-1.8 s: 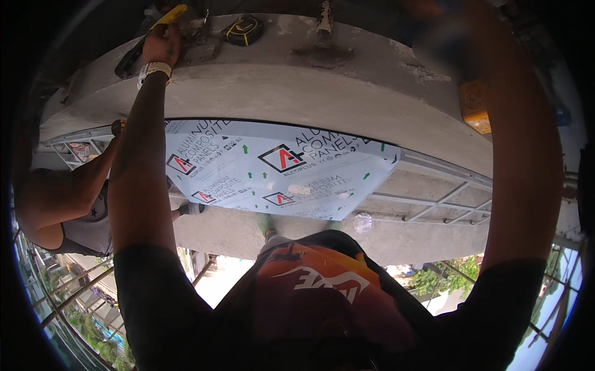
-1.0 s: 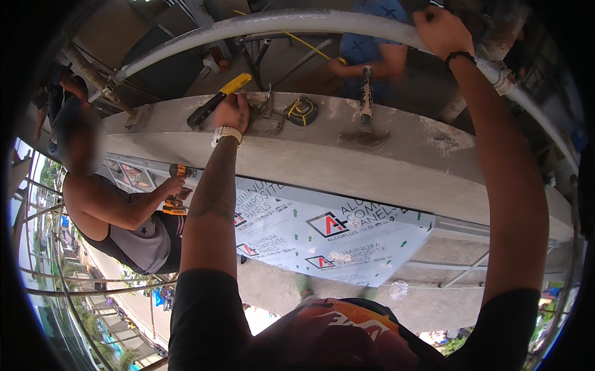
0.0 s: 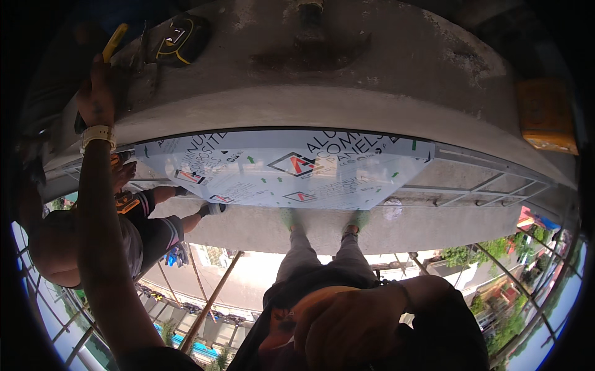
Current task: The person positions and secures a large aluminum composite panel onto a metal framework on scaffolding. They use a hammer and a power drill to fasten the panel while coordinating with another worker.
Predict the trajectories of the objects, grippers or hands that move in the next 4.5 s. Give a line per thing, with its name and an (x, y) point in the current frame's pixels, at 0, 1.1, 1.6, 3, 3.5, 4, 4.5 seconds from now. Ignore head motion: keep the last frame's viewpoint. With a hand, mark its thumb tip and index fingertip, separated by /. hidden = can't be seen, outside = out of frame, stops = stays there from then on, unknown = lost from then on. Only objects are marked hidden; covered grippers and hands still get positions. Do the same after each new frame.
large aluminum composite panel with printed film: (290, 172) (290, 172) (290, 172) (290, 172) (290, 172) (279, 166) (280, 165)
left hand: (100, 62)/(100, 60) (103, 54)/(107, 74) (96, 73)/(97, 66) (100, 66)/(96, 62) (182, 151)/(171, 143) (240, 143)/(240, 123) (241, 136)/(243, 130)
right hand: (360, 360)/(337, 369) (323, 187)/(317, 161) (477, 43)/(474, 22) (469, 59)/(471, 37) (463, 30)/(456, 12) (454, 27)/(450, 9) (456, 26)/(454, 8)

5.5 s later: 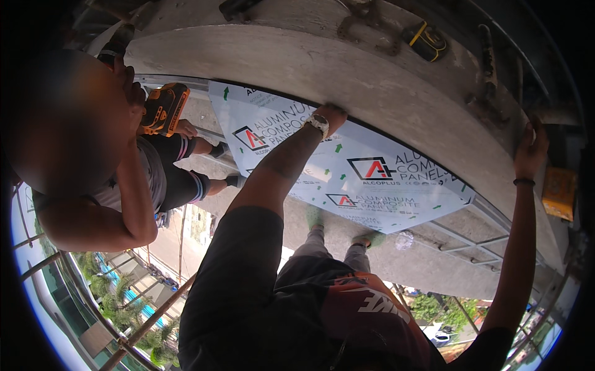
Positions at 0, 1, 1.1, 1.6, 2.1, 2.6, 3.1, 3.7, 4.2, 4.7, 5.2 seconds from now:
left hand: (335, 120)/(339, 117) (355, 130)/(357, 121) (351, 131)/(350, 120) (347, 134)/(350, 124) (343, 137)/(347, 126) (342, 141)/(352, 122) (343, 143)/(354, 121) (344, 145)/(354, 122) (348, 145)/(353, 123) (304, 244)/(293, 233) (288, 218)/(280, 214)
right hand: (531, 125)/(535, 115) (531, 127)/(535, 118) (527, 117)/(531, 107) (401, 181)/(408, 164) (405, 171)/(415, 151) (403, 173)/(413, 151) (405, 175)/(413, 151) (403, 175)/(411, 152) (401, 176)/(410, 156) (372, 270)/(373, 260) (401, 216)/(405, 209)

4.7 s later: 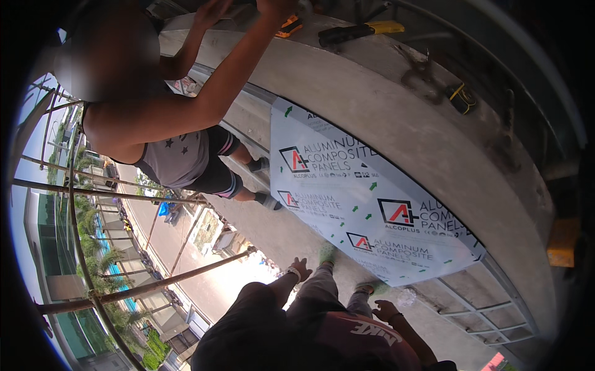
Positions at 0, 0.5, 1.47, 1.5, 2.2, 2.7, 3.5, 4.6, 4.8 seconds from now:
large aluminum composite panel with printed film: (363, 199) (363, 199) (363, 199) (363, 199) (384, 225) (371, 223) (377, 211) (376, 220) (375, 219)
left hand: (313, 272)/(305, 259) (305, 243)/(298, 239) (344, 265)/(343, 268) (349, 269)/(348, 272) (365, 283)/(363, 287) (357, 269)/(358, 270) (354, 265)/(359, 258) (362, 263)/(365, 258) (362, 263)/(365, 258)
right hand: (371, 312)/(374, 303) (412, 264)/(416, 260) (443, 285)/(449, 282) (445, 282)/(451, 280) (451, 267)/(463, 260) (463, 267)/(471, 261) (458, 262)/(464, 258) stops

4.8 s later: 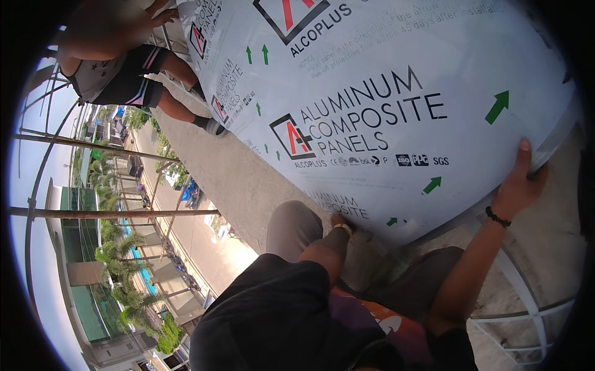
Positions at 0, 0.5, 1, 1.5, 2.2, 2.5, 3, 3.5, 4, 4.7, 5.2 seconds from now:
large aluminum composite panel with printed film: (316, 88) (314, 82) (309, 80) (314, 76) (320, 77) (322, 74) (320, 74) (323, 72) (320, 73) (319, 80) (310, 66)
left hand: (338, 208)/(346, 201) (333, 209)/(342, 204) (329, 209)/(339, 204) (327, 208)/(338, 203) (325, 204)/(338, 199) (327, 202)/(340, 200) (327, 206)/(339, 201) (328, 206)/(338, 204) (329, 207)/(340, 203) (323, 207)/(341, 198) (324, 202)/(343, 194)

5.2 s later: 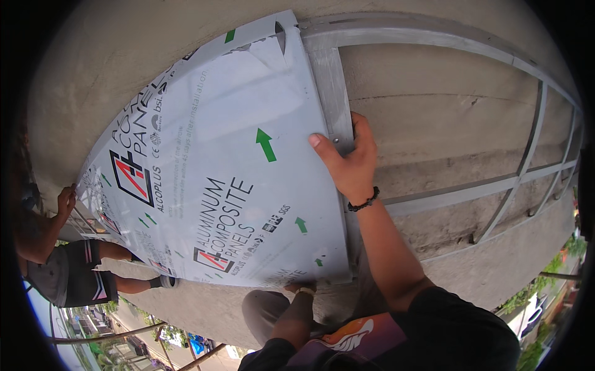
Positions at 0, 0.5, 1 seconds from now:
right hand: (315, 137)/(340, 116) (389, 121)/(350, 109) (451, 119)/(395, 88)

